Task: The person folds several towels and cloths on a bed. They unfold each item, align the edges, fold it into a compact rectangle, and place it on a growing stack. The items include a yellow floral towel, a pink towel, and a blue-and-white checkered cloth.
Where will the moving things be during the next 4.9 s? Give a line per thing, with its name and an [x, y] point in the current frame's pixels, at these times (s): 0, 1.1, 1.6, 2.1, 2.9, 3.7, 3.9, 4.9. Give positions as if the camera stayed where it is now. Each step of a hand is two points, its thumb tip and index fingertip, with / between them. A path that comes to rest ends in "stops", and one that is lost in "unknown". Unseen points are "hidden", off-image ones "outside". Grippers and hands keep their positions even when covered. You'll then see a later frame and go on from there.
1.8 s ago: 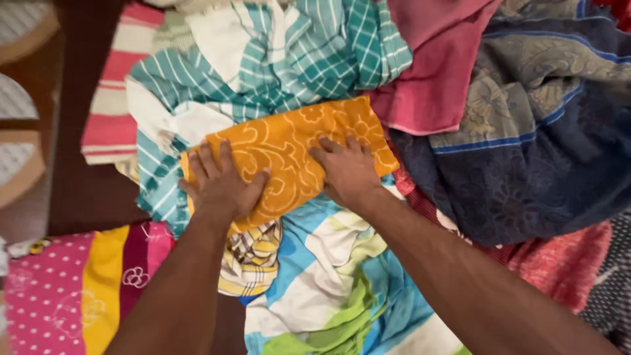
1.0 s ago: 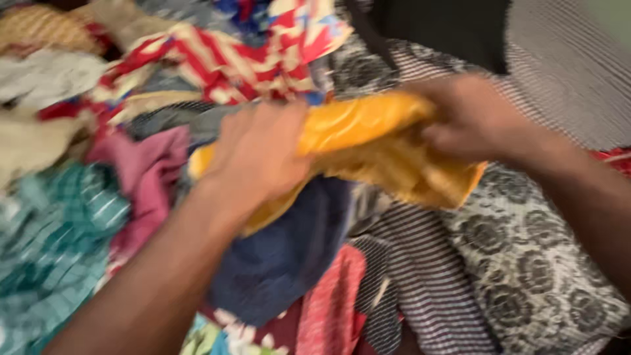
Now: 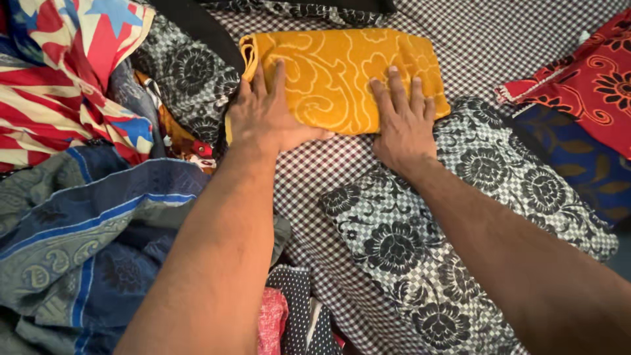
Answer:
yellow floral towel: [337, 81] [366, 57] [360, 56] stops
left hand: [328, 141]/[281, 61] [200, 223]/[150, 162] outside outside outside unknown
right hand: [385, 134]/[376, 81] [292, 132]/[308, 88] outside [113, 324]/[80, 259] outside/[77, 280] unknown

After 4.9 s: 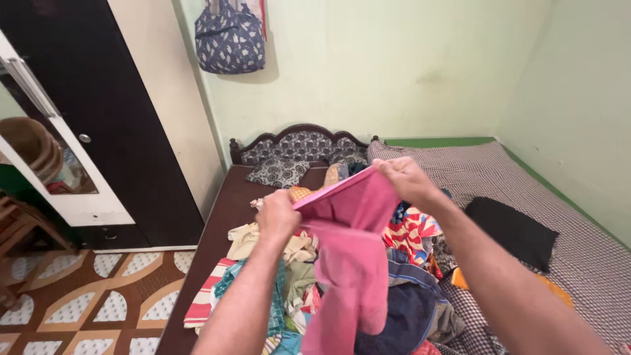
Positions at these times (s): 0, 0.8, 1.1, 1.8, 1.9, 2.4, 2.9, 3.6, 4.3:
pink towel with white stripes: [350, 251] [344, 273] [327, 244] [341, 261] [346, 260] [344, 263] [346, 248] [352, 246] [333, 258]
left hand: [290, 209]/[292, 204] [325, 155]/[325, 152] [270, 175]/[275, 173] [305, 175]/[303, 170] [300, 178]/[299, 173] [320, 170]/[319, 166] [309, 208]/[307, 197] [187, 155]/[195, 150] [216, 102]/[230, 96]
right hand: [378, 162]/[372, 183] [350, 194]/[346, 176] [395, 144]/[375, 148] [374, 161]/[365, 163] [388, 158]/[376, 158] [368, 167]/[357, 163] [384, 115]/[375, 114] [483, 111]/[472, 110] [454, 106]/[440, 94]

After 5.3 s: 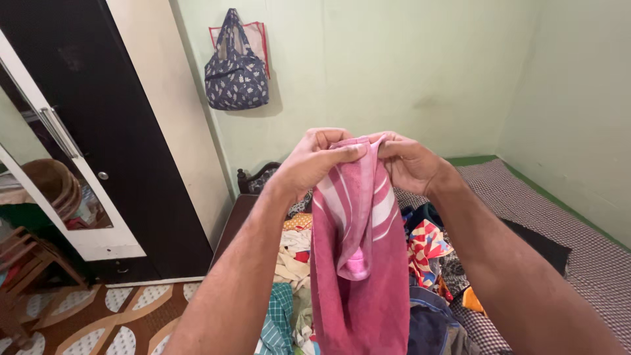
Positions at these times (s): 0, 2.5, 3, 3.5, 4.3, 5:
pink towel with white stripes: [360, 256] [311, 150] [309, 171] [320, 156] [331, 321] [331, 318]
right hand: [376, 152]/[353, 150] outside [401, 25]/[391, 34] [467, 75]/[443, 79] [403, 342]/outside [374, 327]/[376, 338]

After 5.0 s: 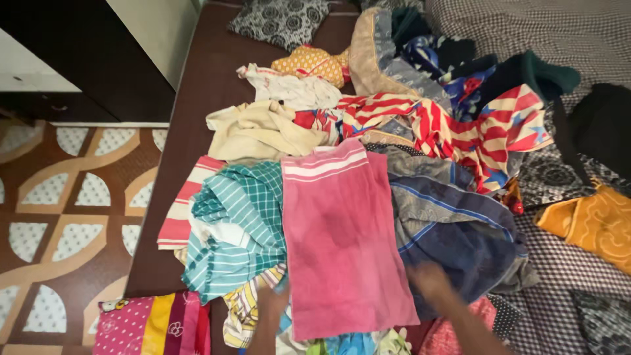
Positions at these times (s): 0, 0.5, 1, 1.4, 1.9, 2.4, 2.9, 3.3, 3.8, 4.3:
pink towel with white stripes: [340, 242] [335, 235] [337, 178] [363, 218] [435, 122] [414, 238] [405, 205] [394, 190] [383, 192] [380, 247]
left hand: [293, 275]/[271, 271] [299, 306]/[288, 310] [136, 118]/[90, 82] outside outside [320, 275]/[321, 279] [318, 220]/[324, 226] [346, 174]/[312, 163] [333, 230]/[332, 239] [316, 273]/[320, 274]
right hand: [401, 264]/[401, 275] [389, 286]/[386, 290] [591, 98]/[537, 109] outside outside [504, 297]/[491, 299] [488, 233]/[475, 239] [446, 164]/[452, 151] [433, 219]/[432, 224] [436, 291]/[428, 299]

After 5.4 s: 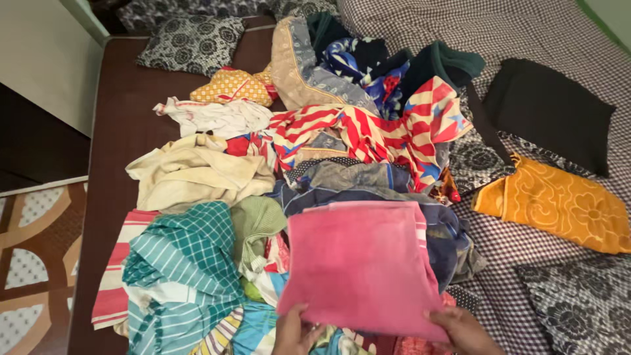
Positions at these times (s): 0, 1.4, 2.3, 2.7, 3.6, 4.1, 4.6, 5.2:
yellow floral towel: [556, 202] [556, 202] [556, 202] [556, 202] [556, 202] [573, 251] [567, 260] [530, 251]
pink towel with white stripes: [360, 266] [358, 229] [382, 248] [525, 265] outside [613, 194] outside [599, 206]
left hand: [303, 300]/[305, 296] [343, 272]/[337, 237] [333, 256]/[339, 242] [405, 217]/[415, 202] [533, 219]/[548, 187] [575, 250]/[564, 213] [586, 234]/[563, 188] [450, 215]/[428, 177]
right hand: [426, 310]/[420, 314] [365, 275]/[377, 229] [378, 267]/[380, 231] [468, 241]/[466, 221] [603, 244]/[620, 203] outside [583, 212]/[604, 186] [566, 219]/[575, 195]

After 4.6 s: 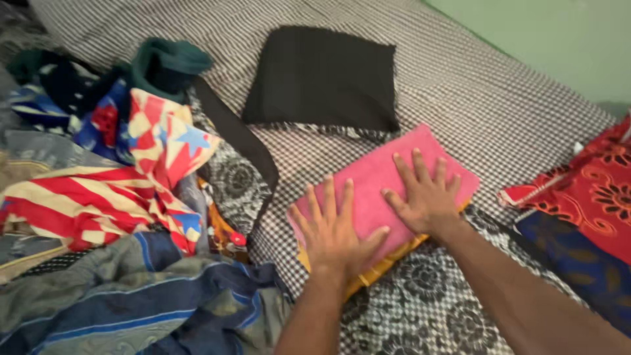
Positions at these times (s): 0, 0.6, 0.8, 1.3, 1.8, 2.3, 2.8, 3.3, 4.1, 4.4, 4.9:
yellow floral towel: [386, 262] [348, 269] [348, 269] [348, 269] [348, 269] [348, 269] [348, 269] [348, 269] [348, 269] [348, 269] hidden
pink towel with white stripes: [383, 195] [366, 210] [352, 226] hidden hidden hidden hidden [430, 268] stops
teal-and-white checkered cloth: outside outside outside outside outside [30, 337] [95, 317] outside hidden hidden hidden
left hand: [386, 232]/[346, 179] [207, 291]/[154, 248] [155, 354]/[93, 319] outside/[101, 334] outside outside outside outside unknown
right hand: [383, 195]/[394, 153] [373, 207]/[374, 172] [354, 204]/[358, 167] outside/[105, 309] [119, 354]/[147, 296] [134, 348]/[149, 297] outside/[132, 306] outside unknown

